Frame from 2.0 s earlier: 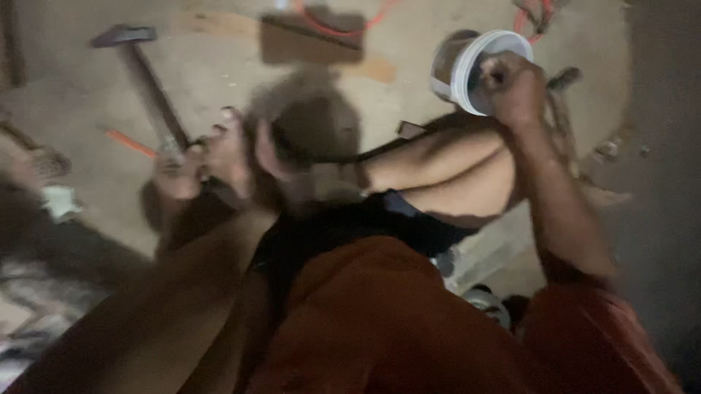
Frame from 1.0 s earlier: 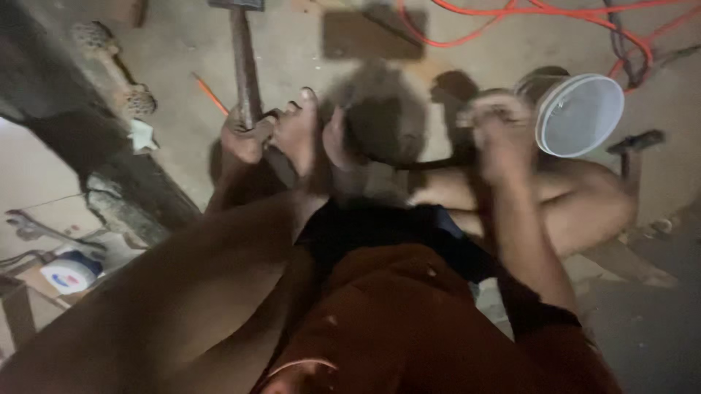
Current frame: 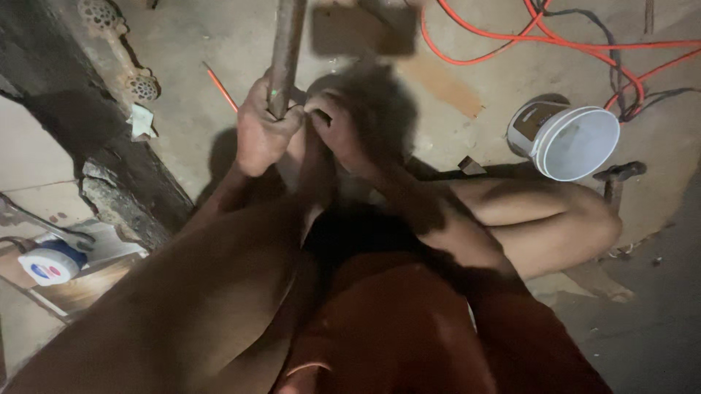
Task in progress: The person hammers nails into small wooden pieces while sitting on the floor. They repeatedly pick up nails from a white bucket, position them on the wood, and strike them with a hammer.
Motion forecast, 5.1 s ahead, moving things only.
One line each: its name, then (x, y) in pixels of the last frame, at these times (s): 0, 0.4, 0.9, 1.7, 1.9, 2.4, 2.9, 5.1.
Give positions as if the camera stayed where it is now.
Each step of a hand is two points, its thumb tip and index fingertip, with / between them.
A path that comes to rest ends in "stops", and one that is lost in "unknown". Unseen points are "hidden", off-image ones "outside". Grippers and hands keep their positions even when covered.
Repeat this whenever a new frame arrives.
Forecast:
small hammer with wooden handle: (287, 46) (291, 47) (296, 42) (253, 58) (253, 61) (256, 60) (252, 62) (288, 50)
left hand: (299, 109)/(285, 90) (299, 105)/(284, 81) (294, 100)/(287, 91) (267, 99)/(250, 90) (267, 99)/(249, 90) (267, 99)/(249, 85) (263, 97)/(248, 86) (272, 106)/(255, 79)
right hand: (311, 114)/(310, 108) (315, 109)/(305, 93) (319, 97)/(307, 86) outside outside stops

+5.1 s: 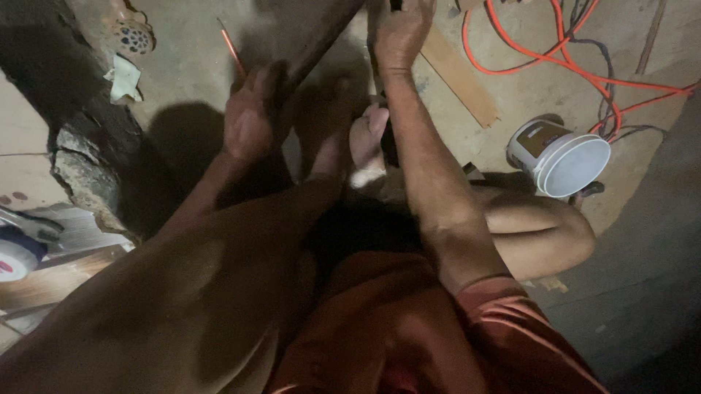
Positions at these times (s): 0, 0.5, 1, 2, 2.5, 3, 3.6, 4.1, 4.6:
small hammer with wooden handle: (323, 38) (309, 31) (316, 32) (310, 22) (277, 37) (265, 35) (262, 39) stops
tan wooden strip with nails: (441, 63) (441, 63) (453, 73) (443, 76) (440, 71) (474, 103) (473, 87) (488, 54) (630, 70)
left hand: (295, 96)/(281, 65) (285, 92)/(272, 68) (287, 98)/(274, 54) (278, 93)/(268, 53) (268, 101)/(257, 66) (265, 105)/(253, 73) stops

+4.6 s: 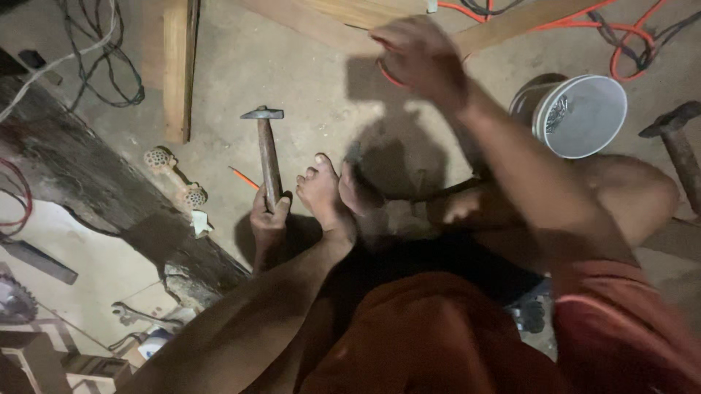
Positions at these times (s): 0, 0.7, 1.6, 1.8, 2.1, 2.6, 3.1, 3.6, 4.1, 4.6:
tan wooden strip with nails: (509, 24) (465, 53) stops
long thin brown wooden slat: (312, 24) (364, 117) (383, 123) (359, 102) (226, 81) (207, 116) stops
light yellow wooden strip: (356, 11) hidden hidden hidden hidden hidden (355, 111) (376, 121) (370, 115) (370, 115)
left hand: (286, 198)/(274, 182) (285, 203)/(274, 186) (285, 204)/(277, 188) (287, 200)/(280, 184) (286, 201)/(271, 183) (289, 201)/(277, 182) (289, 201)/(278, 189) (305, 187)/(302, 181) (282, 203)/(269, 186) (285, 210)/(272, 197)
right hand: (387, 56)/(379, 37) (391, 134)/(378, 95) (405, 143)/(405, 118) (396, 138)/(397, 114) (275, 135)/(269, 101) unknown

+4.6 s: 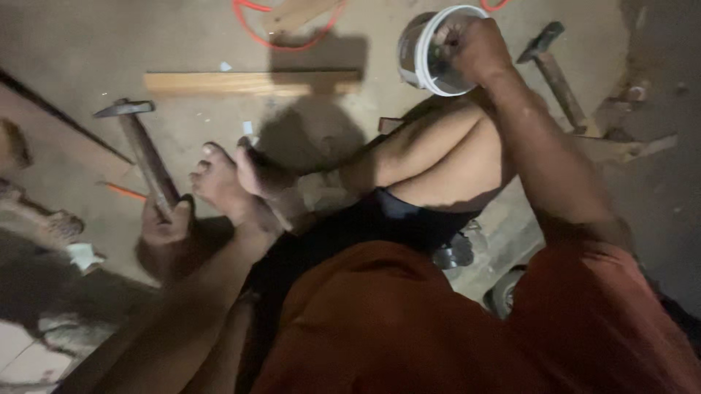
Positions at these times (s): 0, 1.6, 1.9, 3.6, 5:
small hammer with wooden handle: (147, 159) (161, 151) (165, 153) (153, 154) (145, 142)
left hand: (184, 207)/(165, 196) (188, 192)/(167, 173) (187, 194)/(174, 170) (186, 202)/(165, 187) (174, 201)/(147, 175)

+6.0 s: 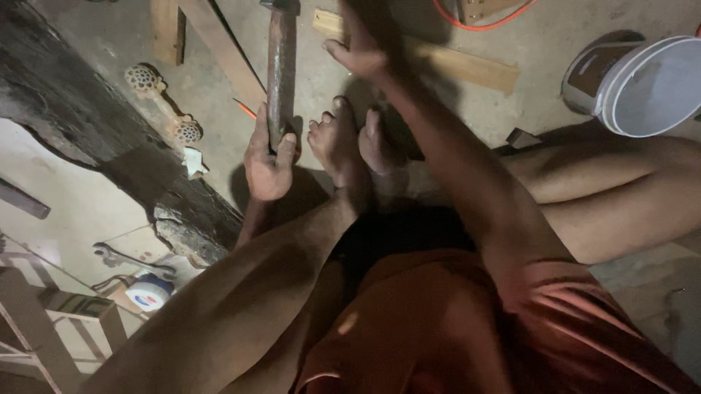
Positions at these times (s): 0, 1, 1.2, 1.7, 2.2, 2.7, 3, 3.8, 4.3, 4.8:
small hammer with wooden handle: (282, 68) (293, 72) (297, 71) (288, 75) (270, 88) (267, 89) (267, 87) (278, 81) (286, 77) (286, 80)
light yellow wooden strip: (416, 51) (418, 57) (417, 56) (416, 53) (404, 44) stops
left hand: (289, 135)/(263, 102) (290, 137)/(268, 105) (292, 136)/(270, 101) (287, 139)/(270, 107) (287, 137)/(287, 131) (283, 138)/(286, 132) (285, 135)/(286, 128) (297, 136)/(294, 122) (306, 133)/(294, 112) (306, 133)/(294, 111)
right hand: (325, 41)/outside (330, 45)/outside (326, 43)/outside (327, 46)/outside outside outside outside (386, 4)/(380, 2) outside outside

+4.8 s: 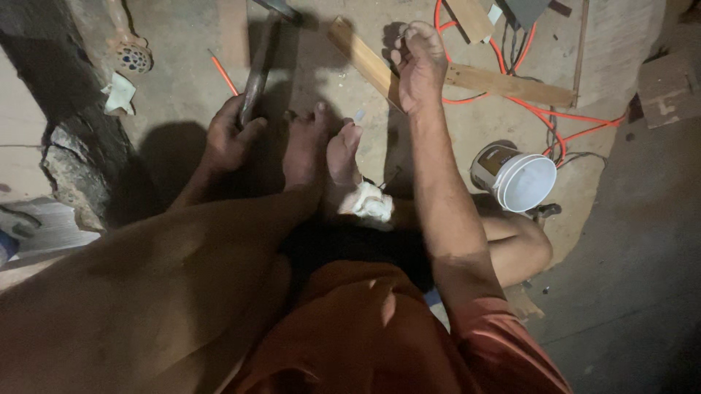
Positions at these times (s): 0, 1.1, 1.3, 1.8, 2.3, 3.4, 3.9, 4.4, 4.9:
small hammer with wooden handle: (261, 63) (270, 64) (270, 67) (269, 67) (268, 68) (263, 61) (274, 72) (281, 71) (263, 65)
light yellow wooden strip: (386, 81) (386, 81) (386, 81) (386, 81) (386, 81) (386, 81) (386, 81) (386, 81) (399, 97)
small metal nail: (403, 42) (348, 23) (350, 25) (346, 27) (343, 29) hidden hidden hidden hidden
left hand: (261, 123)/(255, 96) (270, 120)/(263, 104) (270, 121)/(263, 103) (270, 120)/(264, 103) (270, 120)/(263, 100) (257, 123)/(250, 92) (255, 129)/(240, 90) (257, 129)/(246, 87) (250, 125)/(237, 88)
right hand: (409, 33)/(412, 28) (353, 23)/(356, 18) (354, 24)/(356, 20) (351, 30)/(354, 27) (347, 35)/(350, 31) (332, 35)/(339, 18) (322, 35)/(329, 17) (320, 39)/(324, 19) (328, 72)/(351, 38)

